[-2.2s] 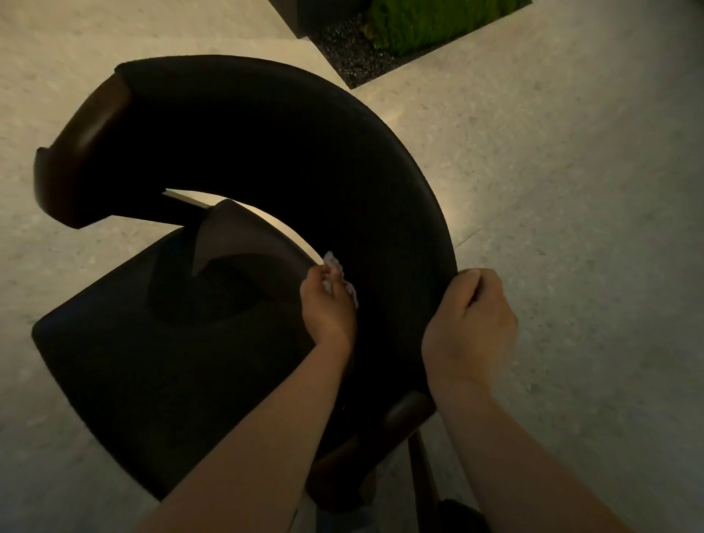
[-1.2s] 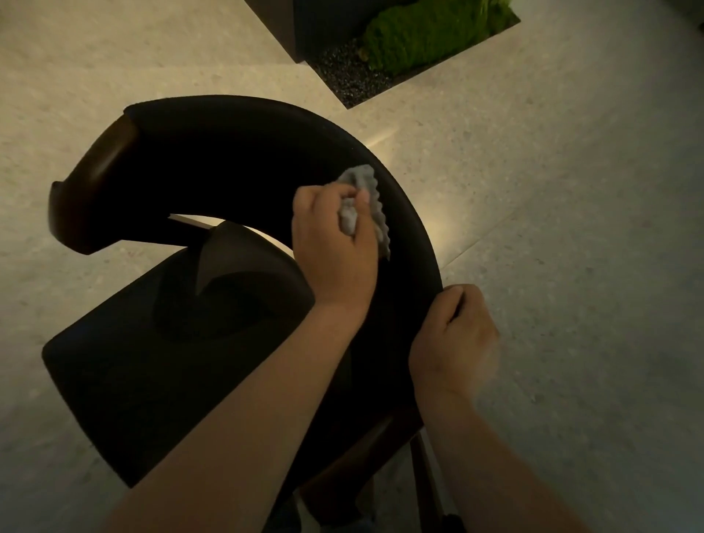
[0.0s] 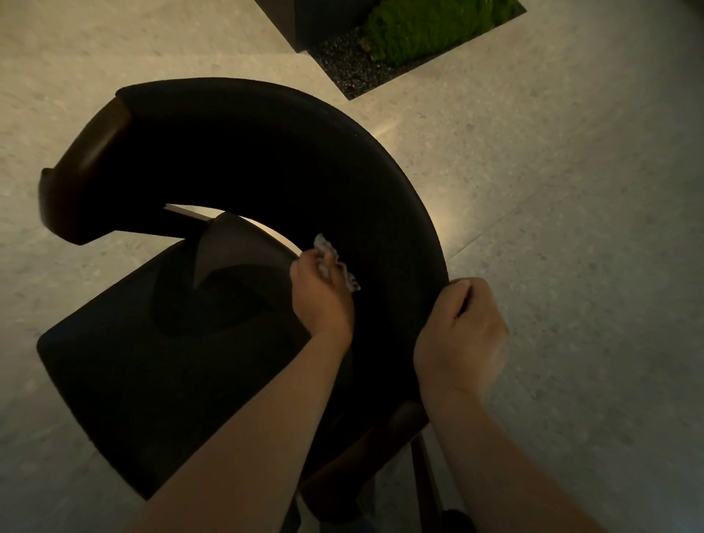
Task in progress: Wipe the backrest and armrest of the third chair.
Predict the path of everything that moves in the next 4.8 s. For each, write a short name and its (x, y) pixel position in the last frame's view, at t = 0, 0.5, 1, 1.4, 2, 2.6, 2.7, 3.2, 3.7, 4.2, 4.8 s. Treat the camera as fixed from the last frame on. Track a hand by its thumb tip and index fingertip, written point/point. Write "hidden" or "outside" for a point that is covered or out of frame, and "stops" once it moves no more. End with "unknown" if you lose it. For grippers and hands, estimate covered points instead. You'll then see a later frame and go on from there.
small gray cleaning cloth: (336, 263) (330, 264) (320, 315) (378, 179) (324, 243) (346, 212) (341, 221) (319, 256) (309, 314) (318, 262) (349, 192)
left hand: (327, 252)/(327, 253) (344, 266)/(332, 257) (308, 292)/(310, 289) (382, 181)/(371, 170) (322, 240)/(320, 235) (345, 212)/(341, 214) (341, 223)/(337, 222) (332, 256)/(325, 252) (308, 298)/(307, 287) (314, 247)/(314, 243) (346, 182)/(344, 180)
right hand: (468, 288)/(442, 305) (467, 286)/(442, 305) (466, 286)/(441, 303) (467, 288)/(443, 305) (462, 287)/(440, 304) (465, 288)/(443, 306) (465, 288)/(442, 305) (465, 287)/(441, 304) (464, 286)/(441, 304) (462, 284)/(440, 304) (448, 218)/(429, 246)

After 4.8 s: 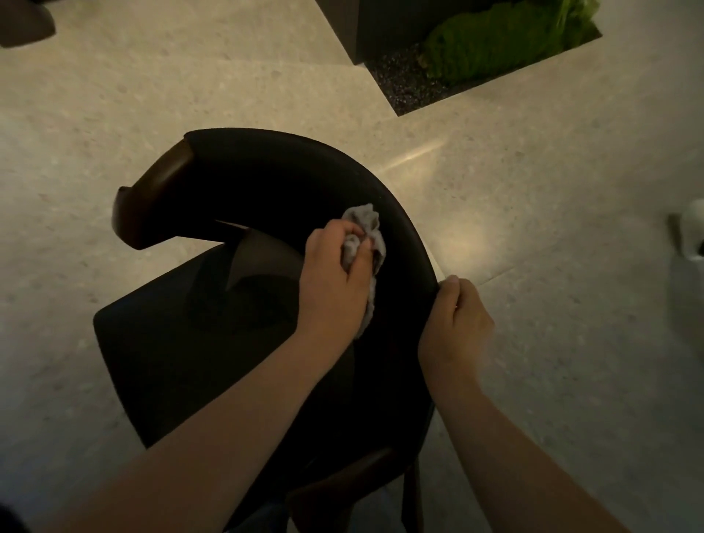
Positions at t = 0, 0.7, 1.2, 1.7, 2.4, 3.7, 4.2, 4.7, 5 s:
small gray cleaning cloth: (365, 251) (343, 254) (368, 235) (343, 255) (330, 316) (348, 262) (396, 205) (353, 227) (369, 215)
left hand: (363, 241)/(362, 240) (346, 249)/(343, 256) (370, 231)/(365, 238) (344, 257)/(342, 256) (327, 296)/(328, 292) (349, 249)/(340, 236) (404, 191)/(388, 187) (354, 204)/(337, 210) (372, 194)/(359, 206)
right hand: (456, 283)/(434, 305) (450, 284)/(430, 303) (452, 285)/(433, 304) (451, 285)/(432, 300) (451, 285)/(430, 301) (447, 285)/(431, 302) stops

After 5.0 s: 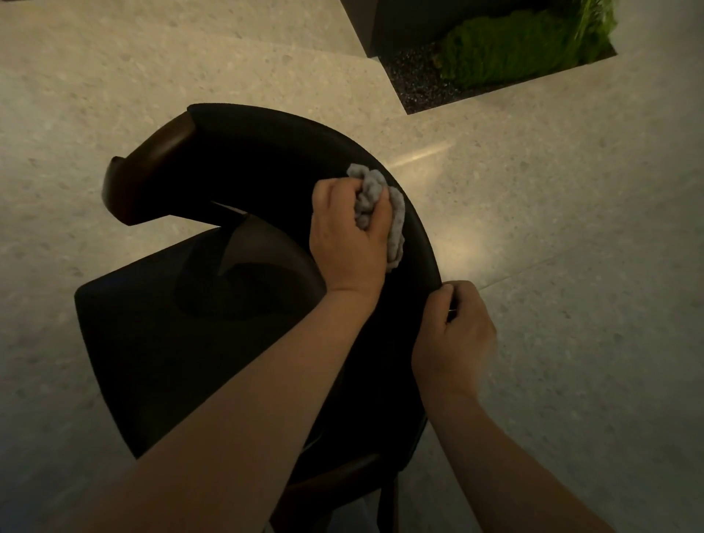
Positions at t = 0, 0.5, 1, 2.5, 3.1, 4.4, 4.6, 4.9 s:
small gray cleaning cloth: (378, 210) (348, 243) (343, 252) (390, 194) (317, 200) (345, 169) (330, 192) (317, 218)
left hand: (384, 188)/(368, 200) (337, 222)/(330, 228) (341, 239)/(335, 238) (400, 173)/(380, 176) (306, 174)/(297, 177) (341, 148)/(325, 155) (319, 169)/(306, 176) (299, 198)/(297, 202)
right hand: (447, 290)/(431, 305) (449, 288)/(431, 302) (451, 289)/(434, 297) (448, 288)/(431, 297) (426, 206)/(415, 234) (427, 212)/(410, 227) (425, 211)/(408, 223) (408, 169)/(396, 186)

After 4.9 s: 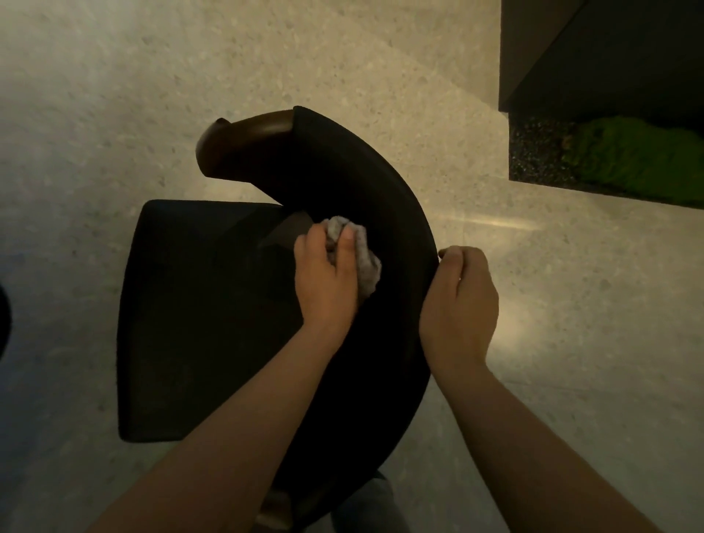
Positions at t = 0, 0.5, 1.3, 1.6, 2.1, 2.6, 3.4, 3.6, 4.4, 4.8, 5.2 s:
small gray cleaning cloth: (353, 253) (352, 262) (342, 258) (338, 263) (337, 256) (416, 187) (375, 176) (358, 198) (332, 221) (334, 279) (387, 183)
left hand: (346, 228)/(344, 230) (349, 245)/(350, 250) (339, 246)/(343, 245) (331, 254)/(335, 249) (325, 231)/(331, 229) (428, 178)/(420, 170) (376, 160)/(361, 159) (354, 178)/(346, 183) (331, 213)/(334, 215) (323, 268)/(330, 271) (394, 169)/(386, 164)

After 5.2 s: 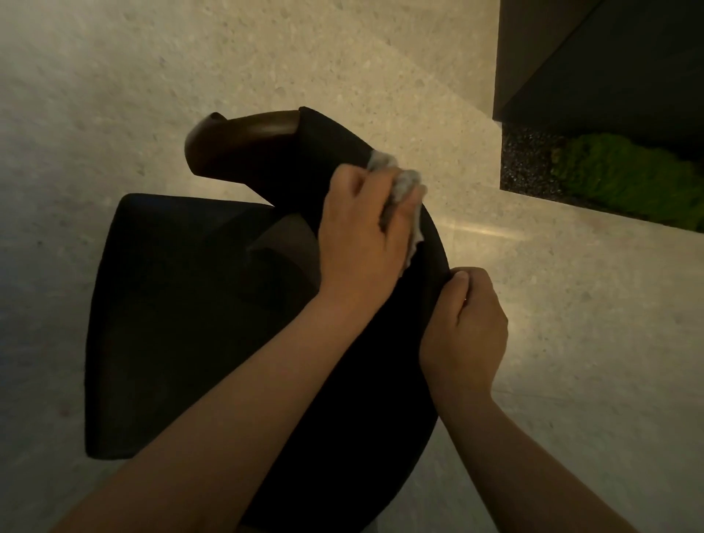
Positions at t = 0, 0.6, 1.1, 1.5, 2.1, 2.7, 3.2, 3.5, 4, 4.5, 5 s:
small gray cleaning cloth: (401, 200) (366, 197) (349, 247) (322, 248) (368, 161) (360, 156) (332, 194) (324, 243) (340, 173) (329, 123) (304, 205)
left hand: (412, 186)/(400, 179) (375, 183)/(358, 174) (353, 242)/(349, 236) (316, 229)/(320, 233) (380, 159)/(361, 155) (386, 152)/(360, 152) (338, 185)/(330, 188) (317, 235)/(324, 238) (333, 144)/(320, 153) (336, 113)/(312, 108) (307, 208)/(301, 203)
right hand: (464, 279)/(442, 292) (464, 278)/(440, 290) (463, 273)/(442, 284) (440, 217)/(427, 242) (454, 227)/(432, 246) (449, 226)/(430, 248) (447, 225)/(428, 247) (449, 223)/(428, 245) (447, 226)/(430, 247) stops

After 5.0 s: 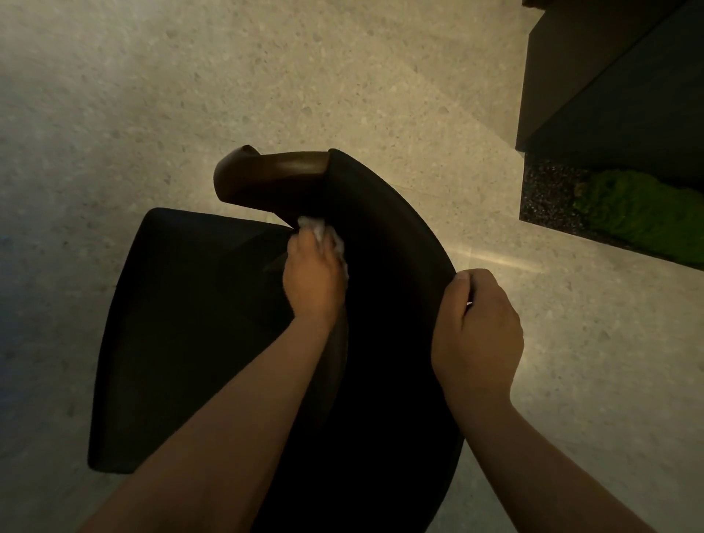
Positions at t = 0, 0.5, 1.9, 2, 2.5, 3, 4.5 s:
small gray cleaning cloth: (324, 238) (362, 175) (338, 263) (337, 275) (339, 179) (267, 233) (252, 262)
left hand: (327, 242)/(322, 235) (360, 152)/(339, 153) (329, 247)/(331, 243) (326, 257)/(325, 258) (336, 163)/(315, 150) (249, 202)/(243, 207) (241, 238)/(242, 240)
right hand: (466, 278)/(448, 297) (465, 278)/(446, 295) (466, 278)/(447, 295) (465, 279)/(447, 296) (463, 278)/(447, 293) (421, 224)/(436, 206) (349, 202)/(385, 187)

